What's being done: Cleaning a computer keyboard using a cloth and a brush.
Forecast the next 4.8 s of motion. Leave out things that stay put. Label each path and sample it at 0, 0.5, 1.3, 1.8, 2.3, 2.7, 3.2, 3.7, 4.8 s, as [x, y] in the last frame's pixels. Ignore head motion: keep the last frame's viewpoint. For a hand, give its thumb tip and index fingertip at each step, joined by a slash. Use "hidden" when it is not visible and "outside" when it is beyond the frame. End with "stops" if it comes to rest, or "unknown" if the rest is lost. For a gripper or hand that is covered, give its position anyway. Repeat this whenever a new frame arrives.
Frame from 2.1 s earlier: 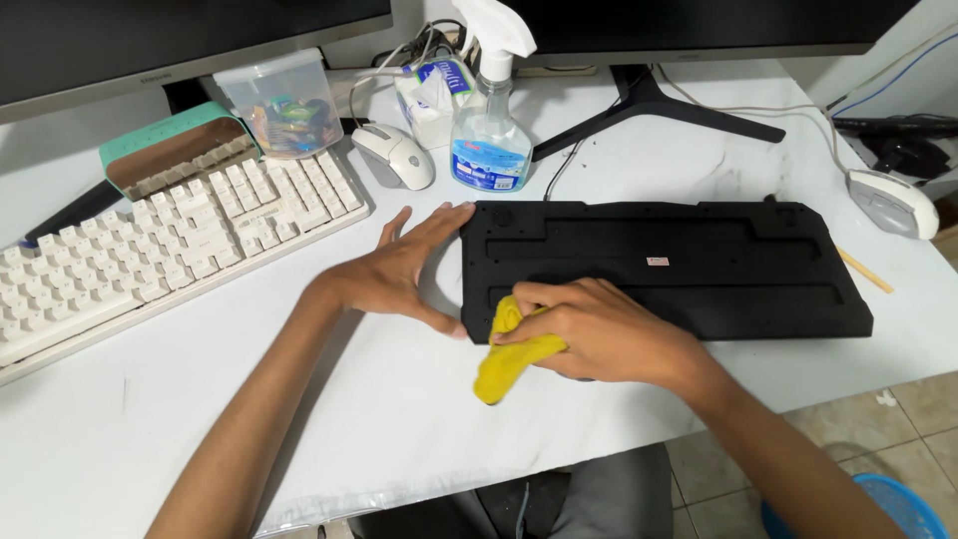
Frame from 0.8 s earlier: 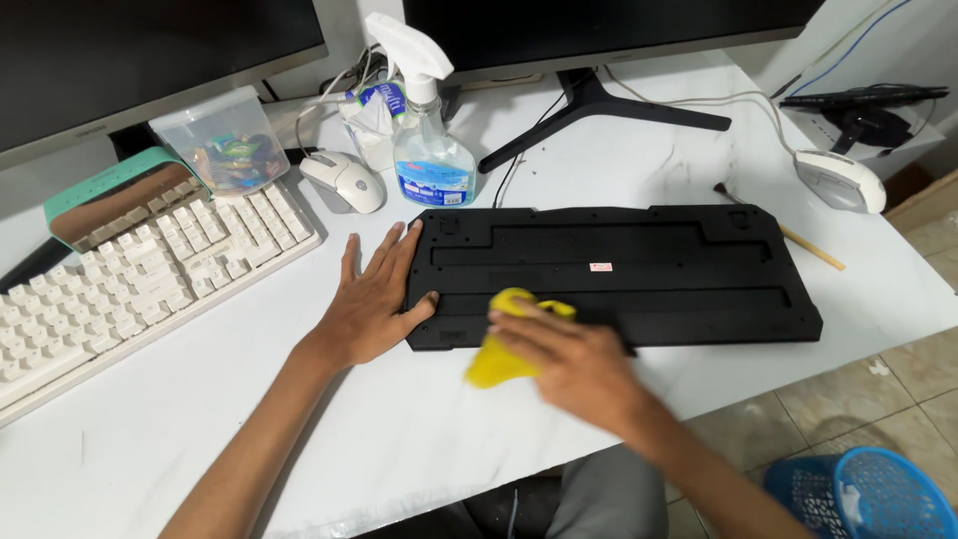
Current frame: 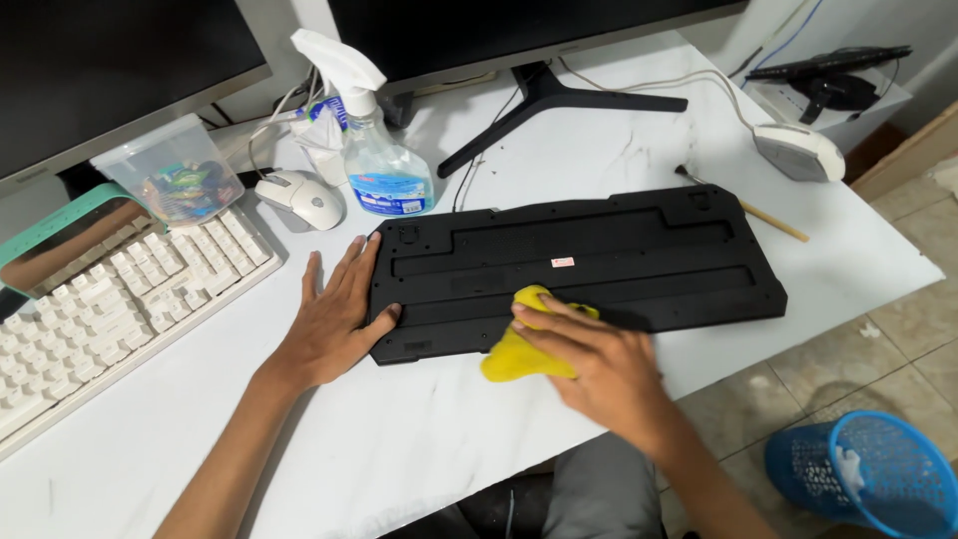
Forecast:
yellow and gray cloth: [528, 337] [533, 331] [634, 323] [675, 321] [745, 300] [605, 263] [475, 267] [592, 248] [729, 233]
right hand: [545, 365]/[519, 330] [537, 357]/[525, 320] [647, 351]/[636, 324] [689, 352]/[669, 300] [756, 318]/[756, 274] [624, 279]/[611, 244] [491, 290]/[474, 258] [603, 270]/[595, 238] [731, 243]/[735, 208]

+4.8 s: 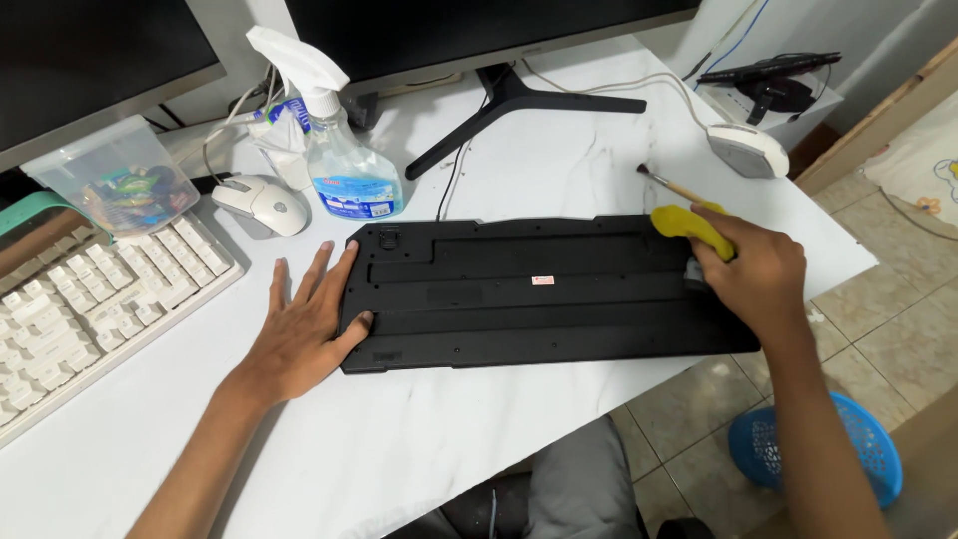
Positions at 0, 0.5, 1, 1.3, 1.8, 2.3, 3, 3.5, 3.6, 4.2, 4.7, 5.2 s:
yellow and gray cloth: [693, 231] [541, 248] [508, 235] [558, 232] [750, 309] [614, 218] [334, 246] [324, 385] [343, 404] [614, 165] [564, 161] [564, 161]
left hand: [368, 317]/[348, 244] [364, 315]/[344, 244] [364, 316]/[348, 240] [362, 315]/[346, 243] [363, 318]/[345, 245] [364, 316]/[342, 244] [377, 391]/[343, 260] [343, 370]/[330, 230] [371, 390]/[344, 237] [389, 245]/[376, 235] [375, 224]/[382, 215] [372, 237]/[375, 228]
right hand: [695, 240]/[698, 206] [545, 252]/[532, 217] [524, 245]/[514, 215] [558, 243]/[546, 212] [753, 314]/[745, 278] [623, 225]/[617, 203] [378, 260]/[377, 224] [381, 390]/[359, 358] [395, 399]/[367, 366] [613, 159]/[617, 167] [668, 124]/[646, 113] [741, 178]/[744, 159]

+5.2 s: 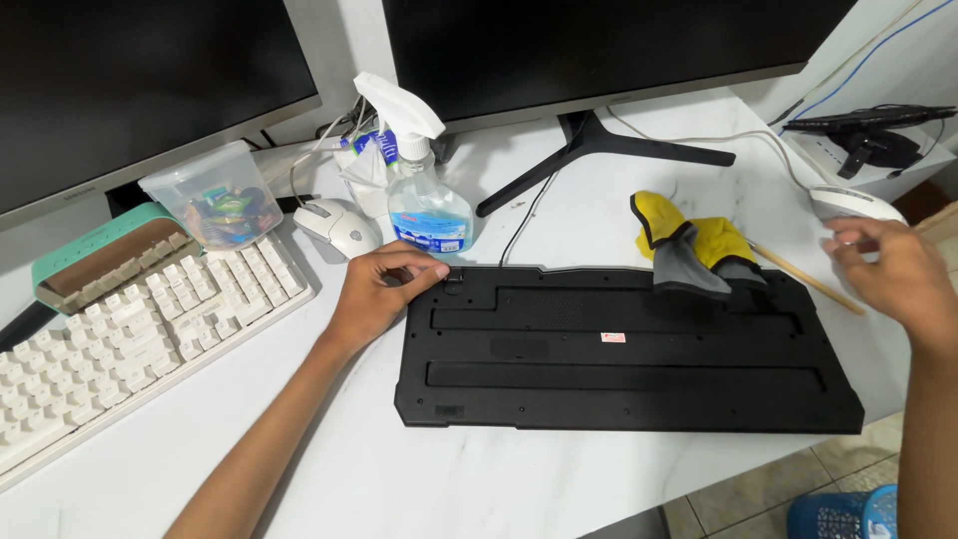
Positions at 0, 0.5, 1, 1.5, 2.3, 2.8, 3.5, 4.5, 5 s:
wooden-handled brush: [790, 268] [781, 268] [791, 276] [657, 250] [460, 249] [455, 264] [478, 238] [480, 233] [500, 215]
left hand: [441, 276]/[445, 267] [436, 270]/[442, 266] [435, 271]/[442, 265] [432, 265]/[438, 262] [430, 268]/[438, 263] [428, 266]/[436, 262] [428, 266]/[438, 261] [412, 242]/[439, 255] [440, 287]/[447, 271]
right hand: [836, 249]/[840, 229] [822, 269]/[828, 267] [818, 283]/[803, 270] [658, 213]/[635, 218] [461, 258]/[456, 258] [449, 268]/[451, 266] [485, 239]/[472, 247] [488, 243]/[474, 241] [491, 214]/[482, 234]

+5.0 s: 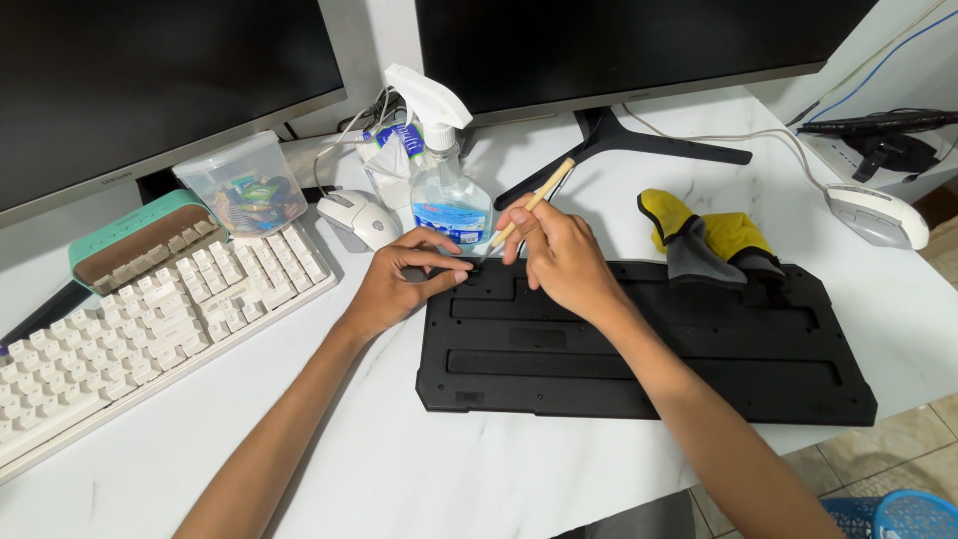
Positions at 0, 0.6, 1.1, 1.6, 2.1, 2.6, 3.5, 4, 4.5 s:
yellow and gray cloth: [705, 241] [705, 241] [705, 241] [705, 241] [705, 241] [705, 241] [761, 244] [679, 222] [679, 222]
wooden-handled brush: [528, 207] [513, 217] [509, 230] [558, 195] [576, 192] [575, 192] [949, 229] [898, 252] [956, 256]
left hand: [462, 282]/[469, 266] [462, 288]/[468, 271] [463, 284]/[445, 254] [455, 256]/[464, 244] [470, 293]/[479, 277] [468, 269]/[468, 264] [709, 287]/[765, 245] [714, 260]/[747, 195] [785, 294]/[765, 267]
right hand: [514, 210]/[505, 230] [510, 230]/[495, 242] [497, 245]/[489, 264] [542, 220]/[518, 221] [566, 191]/[541, 203] [561, 194]/[535, 203] outside/[908, 231] [866, 249]/[835, 265] [938, 244]/[889, 261]

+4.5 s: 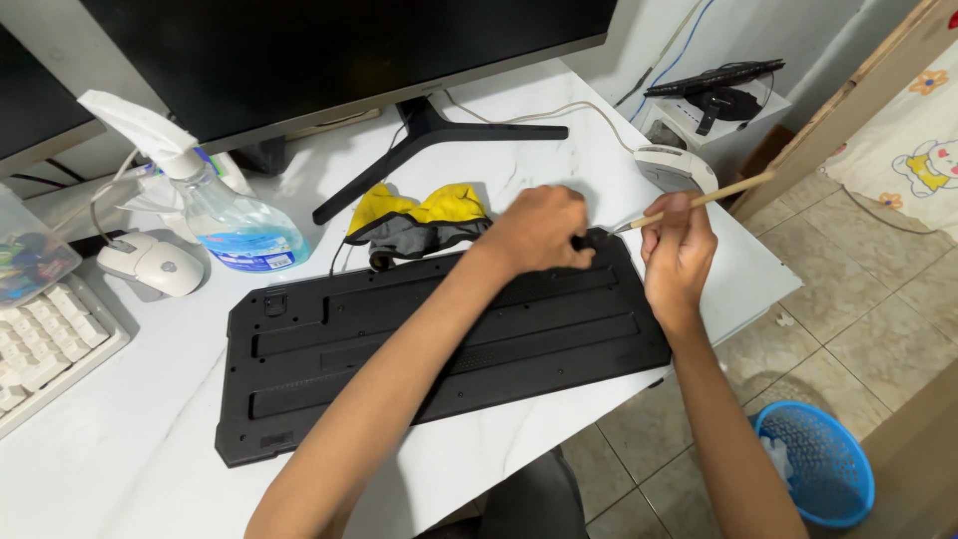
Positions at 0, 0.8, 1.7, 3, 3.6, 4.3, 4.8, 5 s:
yellow and gray cloth: [416, 222] [416, 222] [416, 222] [416, 222] [390, 177] [554, 301] [314, 357] [242, 406]
wooden-handled brush: [690, 204] [647, 221] [675, 207] [647, 211] [467, 212] stops
left hand: [586, 261]/[568, 237] [575, 229]/[574, 226] [575, 239]/[579, 239] [539, 259]/[530, 182] [391, 187]/[376, 141] [292, 404]/[262, 311] [69, 354]/[224, 290] [42, 350]/[225, 297]
right hand: [677, 195]/[652, 216] [621, 221]/[612, 242] [664, 202]/[636, 221] [634, 204]/[618, 215] [412, 225]/[445, 160] [563, 326]/[571, 299] [288, 380]/[313, 337] [315, 367]/[330, 349]

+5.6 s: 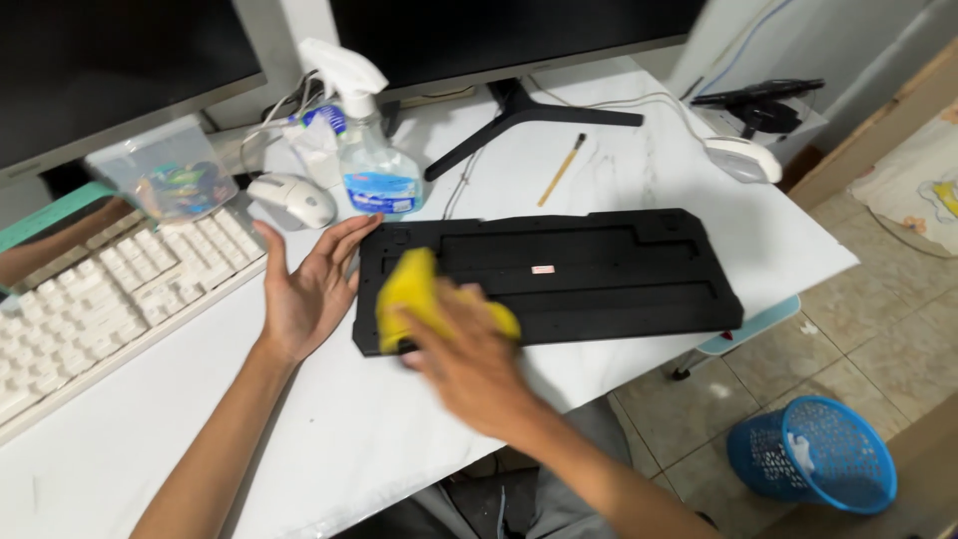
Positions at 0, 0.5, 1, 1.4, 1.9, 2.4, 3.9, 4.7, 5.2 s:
black keyboard: [546, 283] [546, 283] [546, 283] [546, 283] [546, 283] [546, 283] [592, 152] [723, 64] [676, 128]
yellow and gray cloth: [427, 304] [488, 292] [502, 280] [543, 211] [674, 198] [412, 229] [792, 247] [879, 262] [868, 260]
left hand: [254, 220]/[372, 219] [406, 280]/[400, 239] [405, 279]/[403, 235] [408, 283]/[401, 235] [406, 286]/[398, 239] [402, 288]/[358, 221] [588, 68]/[529, 16] [586, 106]/outside [621, 93]/[625, 76]
right hand: [406, 360]/[401, 309] [496, 341]/[489, 292] [485, 327]/[486, 272] [553, 243]/[553, 199] [671, 204]/[689, 203] [412, 273]/[392, 237] [670, 253]/[683, 200] [795, 179]/[825, 164] [766, 194]/[793, 155]

